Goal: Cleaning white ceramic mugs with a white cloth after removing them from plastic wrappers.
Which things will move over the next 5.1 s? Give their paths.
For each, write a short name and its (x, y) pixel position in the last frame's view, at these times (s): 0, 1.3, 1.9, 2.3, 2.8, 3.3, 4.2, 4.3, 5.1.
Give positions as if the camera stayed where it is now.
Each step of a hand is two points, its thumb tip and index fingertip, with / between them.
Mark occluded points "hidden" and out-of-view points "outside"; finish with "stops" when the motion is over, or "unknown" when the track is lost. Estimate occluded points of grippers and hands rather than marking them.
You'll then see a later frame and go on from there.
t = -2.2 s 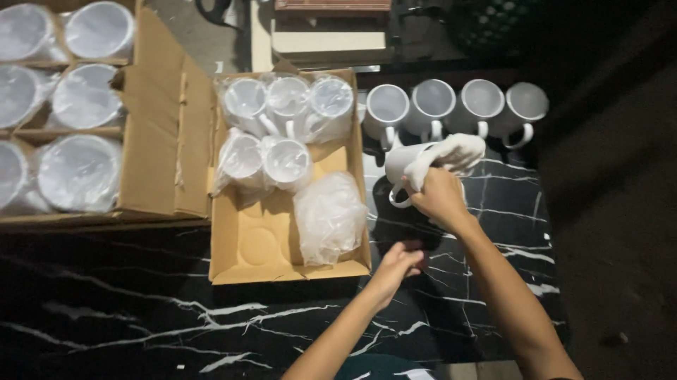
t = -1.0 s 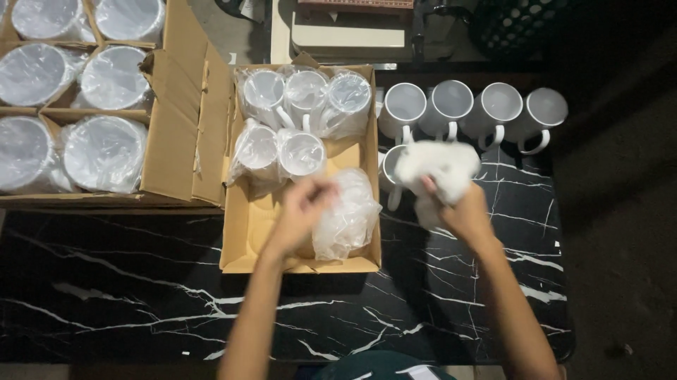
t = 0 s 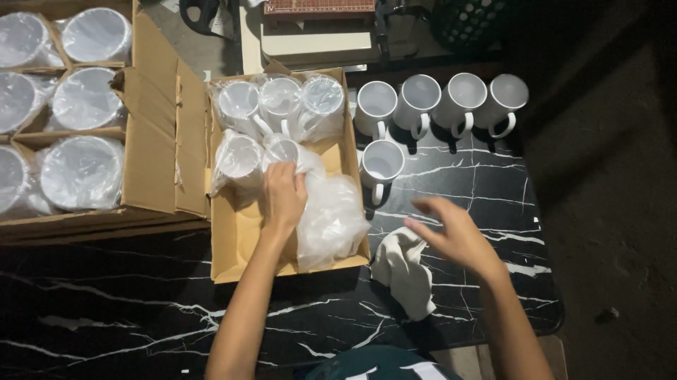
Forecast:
white ceramic mug: (285, 158) (364, 258) (422, 279) (461, 256) (448, 264) (435, 263) (420, 215) (413, 211) (408, 219)
white cloth: (403, 271) (403, 271) (403, 271) (403, 271) (403, 271) (403, 271) hidden hidden (527, 245)
clear plastic wrapper: (293, 161) (386, 247) (407, 292) (327, 234) (333, 199) (310, 212) stops
bundle of plastic wrappers: (332, 218) (332, 218) (332, 218) (332, 218) (314, 165) (305, 162) stops
left hand: (301, 175)/(297, 170) (323, 230)/(356, 215) (361, 297)/(370, 280) (319, 277)/(286, 237) (299, 205)/(283, 174) (293, 186)/(296, 182) (411, 240)/(423, 242) (411, 237)/(420, 246) (359, 211)/(356, 238)
right hand: (405, 225)/(413, 205) (438, 230)/(427, 253) (475, 292)/(457, 291) (507, 286)/(495, 291) (492, 288)/(478, 295) (472, 288)/(462, 296) (406, 259)/(411, 247) (399, 265)/(407, 250) (528, 277)/(535, 255)

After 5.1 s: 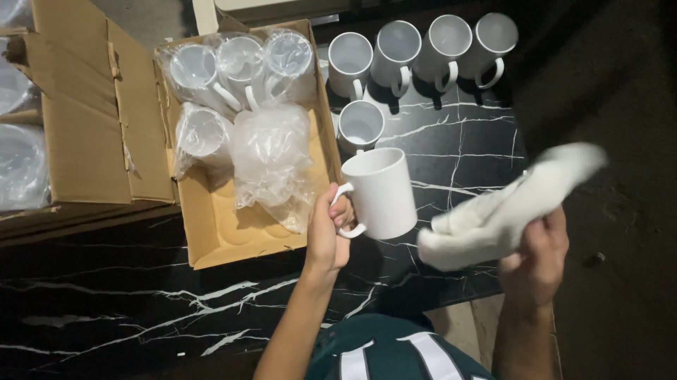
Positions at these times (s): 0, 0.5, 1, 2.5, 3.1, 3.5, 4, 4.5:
white ceramic mug: (380, 193) (401, 168) (410, 198) (427, 195) (408, 193) (400, 190) (416, 192) (426, 202)
white cloth: (508, 211) (433, 205) (454, 182) (462, 234) (431, 219) (415, 213) (423, 187) (430, 198)
left hand: (331, 187)/(330, 217) (361, 183)/(369, 209) (398, 211)/(399, 237) (418, 218)/(370, 170) (392, 198)/(391, 177) (366, 195)/(406, 203) (417, 223)/(368, 191) (391, 196)/(388, 185)
right hand: (509, 247)/(517, 222) (387, 224)/(387, 204) (427, 202)/(437, 203) (487, 195)/(497, 183) (471, 199)/(458, 209) (421, 224)/(421, 203) (444, 194)/(440, 183) (431, 219)/(443, 200)

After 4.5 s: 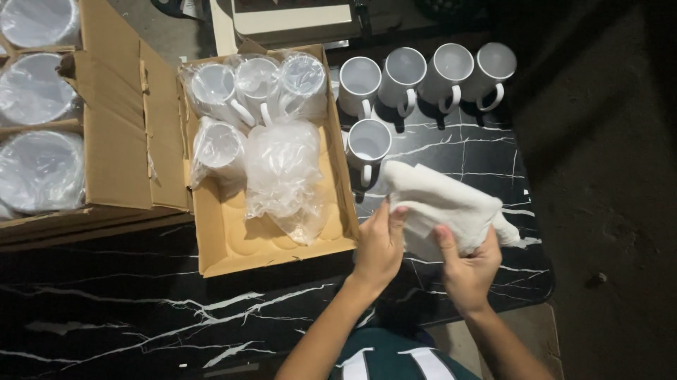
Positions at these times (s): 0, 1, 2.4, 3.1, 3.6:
white ceramic mug: (434, 214) (429, 251) (446, 273) (437, 237) (413, 206)
white cloth: (442, 208) (412, 282) (404, 318) (463, 292) (403, 258)
left hand: (401, 208)/(397, 197) (385, 228)/(403, 209) (471, 299)/(438, 275) (432, 230)/(442, 196) (396, 165)/(406, 163)
right hand: (439, 231)/(450, 213) (412, 298)/(411, 277) (436, 322)/(418, 298) (416, 282)/(404, 249) (396, 264)/(391, 224)

